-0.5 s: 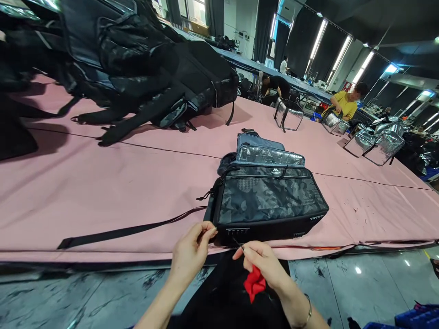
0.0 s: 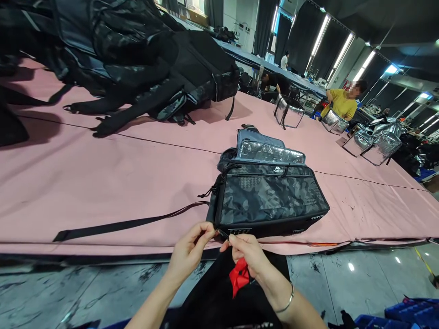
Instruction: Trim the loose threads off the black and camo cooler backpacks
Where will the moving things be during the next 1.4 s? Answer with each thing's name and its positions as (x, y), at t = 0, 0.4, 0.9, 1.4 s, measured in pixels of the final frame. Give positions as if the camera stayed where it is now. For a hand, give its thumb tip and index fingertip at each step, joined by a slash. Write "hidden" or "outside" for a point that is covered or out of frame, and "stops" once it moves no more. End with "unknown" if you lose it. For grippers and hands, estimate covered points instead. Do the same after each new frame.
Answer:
black thread snips with red ribbon: (229, 238) (228, 235) (257, 236) (279, 231)
left hand: (214, 229)/(212, 236) (215, 231)/(213, 237) (196, 239)/(194, 236) (228, 228)/(229, 227)
right hand: (230, 235)/(223, 253) (230, 233)/(223, 252) (261, 237)/(250, 249) (277, 233)/(269, 229)

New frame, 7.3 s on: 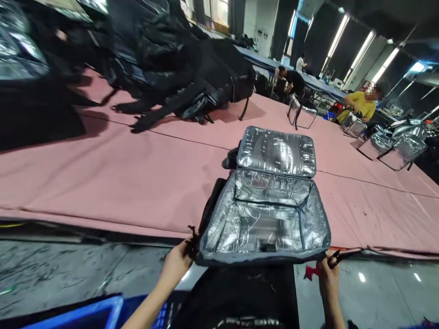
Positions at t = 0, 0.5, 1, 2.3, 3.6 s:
black and camo cooler backpack with silver lining: (266, 203) (264, 214) (265, 215) (263, 210) (257, 211)
black thread snips with red ribbon: (334, 260) (332, 280) (333, 279) (336, 251) (278, 258)
left hand: (205, 237)/(200, 243) (183, 248)/(183, 236) (188, 238)/(184, 240) unknown
right hand: (322, 252)/(323, 255) (320, 276)/(319, 276) (321, 277)/(321, 276) (325, 248)/(323, 244) (271, 267)/(272, 258)

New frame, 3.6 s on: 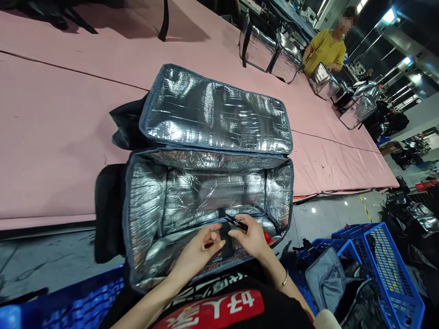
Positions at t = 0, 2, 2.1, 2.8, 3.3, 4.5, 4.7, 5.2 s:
black and camo cooler backpack with silver lining: (206, 178) (207, 176) (206, 176) (206, 176) (206, 175) (206, 177) (208, 178) (214, 183)
black thread snips with red ribbon: (238, 223) (238, 226) (237, 227) (236, 224) (235, 225) (262, 178) (261, 153) (268, 169)
left hand: (226, 240)/(222, 229) (225, 225)/(215, 239) (224, 225)/(215, 238) (225, 227)/(216, 239) (225, 227)/(217, 239) (229, 236)/(227, 230) (228, 238)/(227, 232) (228, 180)/(227, 178)
right hand: (231, 232)/(232, 224) (239, 232)/(237, 224) (239, 234)/(237, 225) (239, 230)/(236, 224) (237, 230)/(235, 226) (249, 174)/(244, 182) (247, 147)/(246, 161) (254, 163)/(250, 174)

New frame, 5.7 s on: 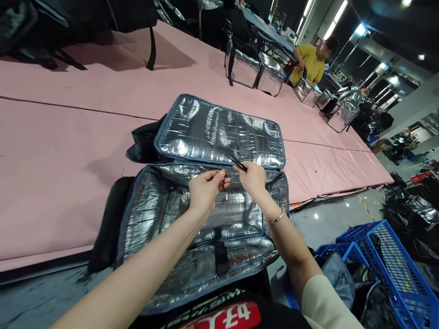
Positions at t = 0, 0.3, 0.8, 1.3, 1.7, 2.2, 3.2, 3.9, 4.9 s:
black thread snips with red ribbon: (239, 164) (237, 169) (235, 165) (237, 162) (248, 161) (249, 165) (230, 164) (232, 168) (264, 172)
left hand: (227, 170)/(226, 174) (228, 169)/(226, 172) (226, 170)/(225, 173) (232, 173)/(229, 179) (231, 176)/(229, 181) (230, 175)/(227, 180) (214, 167)/(213, 176) (206, 162)/(206, 173) (231, 162)/(233, 174)
right hand: (235, 168)/(235, 175) (238, 169)/(234, 167) (239, 167)/(232, 167) (231, 163)/(235, 169) (249, 163)/(249, 160) (247, 167)/(245, 168) (229, 162)/(225, 164) (225, 171)/(230, 166) (260, 167)/(260, 173)

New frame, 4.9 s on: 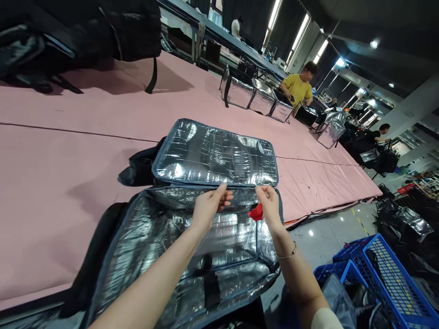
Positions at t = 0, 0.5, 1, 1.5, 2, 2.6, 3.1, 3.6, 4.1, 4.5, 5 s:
black thread snips with red ribbon: (261, 192) (252, 199) (253, 198) (251, 197) (252, 199) (245, 195) (249, 187) (250, 183) (258, 191) (254, 188) (259, 182)
left hand: (229, 184)/(229, 195) (235, 189)/(233, 197) (238, 190)/(235, 199) (239, 189)/(237, 194) (235, 185)/(233, 189) (234, 185)/(232, 187) (240, 198)/(232, 205) (242, 192)/(238, 198) (237, 196)/(232, 205) (236, 197)/(232, 204) (233, 185)/(232, 188)
right hand: (257, 188)/(256, 193) (248, 201)/(252, 200) (249, 199)/(253, 200) (250, 197)/(252, 199) (248, 198)/(250, 199) (240, 197)/(244, 197) (244, 191)/(250, 186) (243, 187)/(247, 189) (247, 193)/(256, 198) (245, 190)/(254, 196) (255, 184)/(255, 180)

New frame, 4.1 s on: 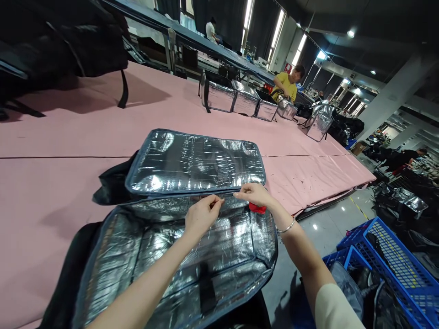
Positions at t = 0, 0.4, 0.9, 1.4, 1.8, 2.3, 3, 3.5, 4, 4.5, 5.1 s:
black thread snips with red ribbon: (244, 192) (240, 189) (244, 183) (232, 187) (227, 188) (227, 190) (239, 185) (239, 183) (240, 183) (234, 188) (232, 188)
left hand: (223, 200)/(219, 209) (221, 201)/(219, 209) (217, 189)/(217, 193) (216, 187)/(215, 193) (212, 189)/(213, 194) (210, 190)/(215, 193) (221, 192)/(222, 190) (219, 190)/(226, 194) (219, 190)/(220, 195) (215, 189)/(215, 193) (213, 188)/(211, 193)
right hand: (232, 195)/(243, 199) (230, 193)/(241, 197) (241, 185)/(240, 181) (234, 186)/(234, 184) (230, 189)/(229, 186) (229, 193)/(227, 189) (234, 190)/(237, 192) (232, 190)/(239, 191) (233, 190)/(238, 190) (239, 187)/(239, 188) (235, 187)/(236, 188)

